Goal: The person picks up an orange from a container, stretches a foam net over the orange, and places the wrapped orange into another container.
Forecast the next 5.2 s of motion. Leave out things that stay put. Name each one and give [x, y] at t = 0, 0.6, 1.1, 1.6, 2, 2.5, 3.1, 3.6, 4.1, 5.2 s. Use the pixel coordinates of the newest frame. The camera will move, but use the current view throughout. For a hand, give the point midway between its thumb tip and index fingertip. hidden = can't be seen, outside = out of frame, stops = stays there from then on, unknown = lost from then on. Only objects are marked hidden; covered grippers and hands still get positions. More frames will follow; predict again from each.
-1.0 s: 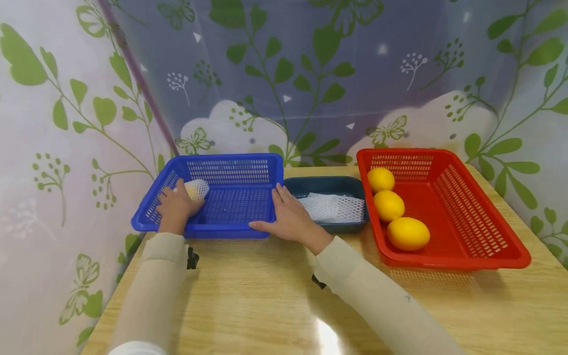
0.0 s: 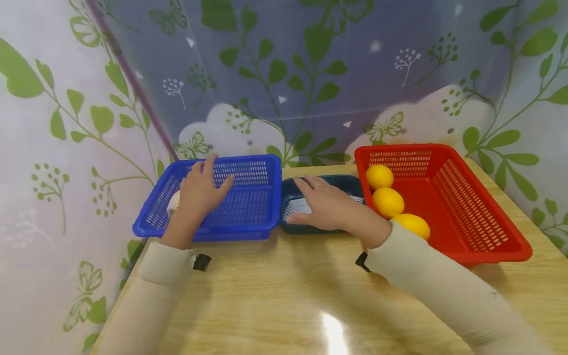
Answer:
orange: [411, 228] [411, 228] [411, 228] [411, 228] [411, 228] [409, 232] [411, 233] [411, 233] [415, 224] [386, 187]
left hand: [227, 166] [292, 185] [342, 203] [375, 222] unknown
right hand: [291, 197] [338, 197] [373, 203] [388, 210] [392, 214] [391, 221] [391, 222] [392, 223] [397, 216] [376, 185]

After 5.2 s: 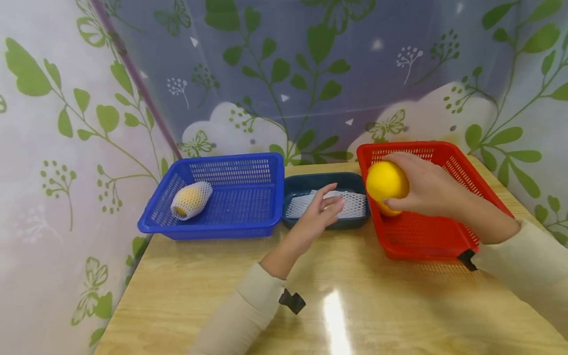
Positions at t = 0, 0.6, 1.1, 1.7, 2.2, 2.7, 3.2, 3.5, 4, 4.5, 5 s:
orange: [388, 182] [344, 198] [330, 215] [327, 215] [325, 217] [321, 220] [316, 244] [318, 249] [321, 254] stops
left hand: [338, 192] [317, 185] [319, 200] [318, 204] [317, 210] [313, 210] [310, 233] [313, 238] [316, 243] stops
right hand: [378, 181] [339, 200] [327, 217] [330, 198] [324, 206] [320, 211] [315, 233] [316, 238] [317, 243] [319, 243] [321, 225]

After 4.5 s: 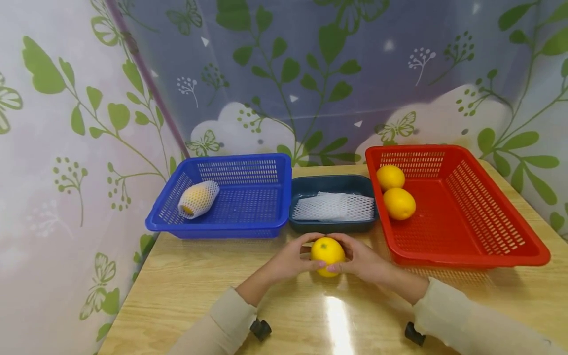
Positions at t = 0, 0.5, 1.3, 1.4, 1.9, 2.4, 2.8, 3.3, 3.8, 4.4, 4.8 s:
white foam net: [321, 206] [321, 206] [321, 206] [321, 206] [321, 206] [321, 206] [320, 206] [319, 192] [317, 184] [319, 195] [320, 202]
left hand: [323, 245] [325, 247] [324, 250] [324, 250] [324, 251] [325, 252] [325, 252] [325, 251] [323, 250] [304, 216] [299, 203]
right hand: [326, 245] [329, 227] [323, 179] [320, 177] [316, 188] [322, 201] [328, 200] [329, 186] [330, 181] [338, 194] [340, 205]

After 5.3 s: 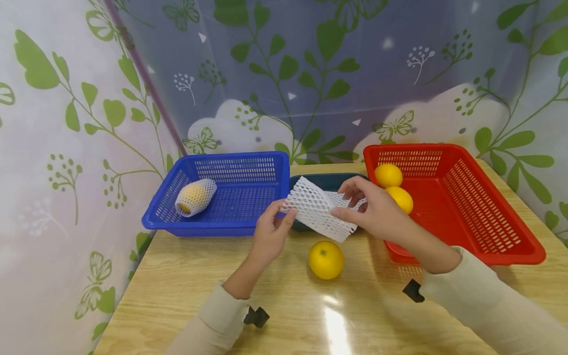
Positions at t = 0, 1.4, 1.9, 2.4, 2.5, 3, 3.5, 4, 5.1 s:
white foam net: [320, 209] [313, 230] [321, 229] [323, 237] [324, 239] [327, 249] [326, 253] [326, 255] [324, 241]
left hand: [295, 207] [300, 218] [297, 214] [310, 229] [310, 231] [311, 244] [309, 252] [309, 247] [312, 232]
right hand: [334, 201] [324, 212] [326, 221] [330, 227] [330, 227] [338, 239] [337, 246] [338, 248] [333, 231]

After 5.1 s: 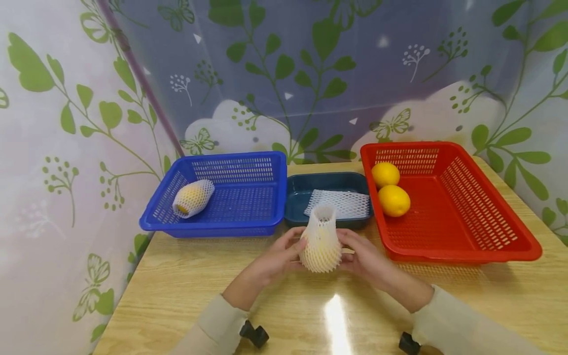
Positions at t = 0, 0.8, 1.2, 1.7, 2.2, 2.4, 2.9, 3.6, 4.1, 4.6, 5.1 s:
orange: [321, 248] [320, 237] [321, 236] [327, 235] [322, 235] stops
white foam net: [321, 241] [321, 228] [321, 229] [327, 229] [323, 230] [323, 229] [324, 232] stops
left hand: [309, 231] [306, 218] [307, 218] [310, 224] [306, 220] stops
right hand: [331, 230] [332, 221] [333, 220] [336, 217] [334, 219] [334, 216] [334, 217] [335, 217] [332, 220] stops

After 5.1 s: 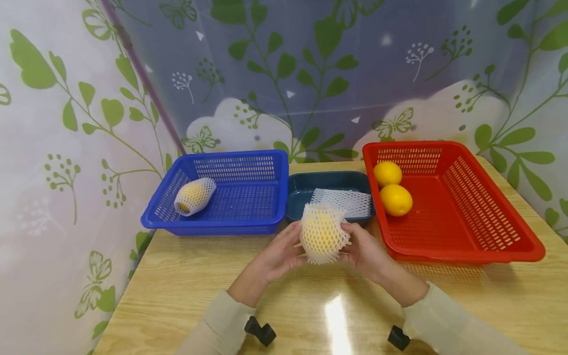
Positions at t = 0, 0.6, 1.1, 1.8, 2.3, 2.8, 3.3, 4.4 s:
orange: [323, 234] [325, 233] [326, 233] [321, 236] [321, 240] [320, 241] [321, 246] [324, 250]
white foam net: [323, 234] [325, 233] [326, 233] [321, 236] [320, 239] [320, 241] [321, 246] [324, 250]
left hand: [306, 219] [308, 226] [303, 218] [314, 224] [313, 226] [310, 227] [313, 230] [318, 235]
right hand: [333, 220] [334, 216] [332, 215] [328, 219] [330, 221] [326, 224] [325, 231] [328, 234]

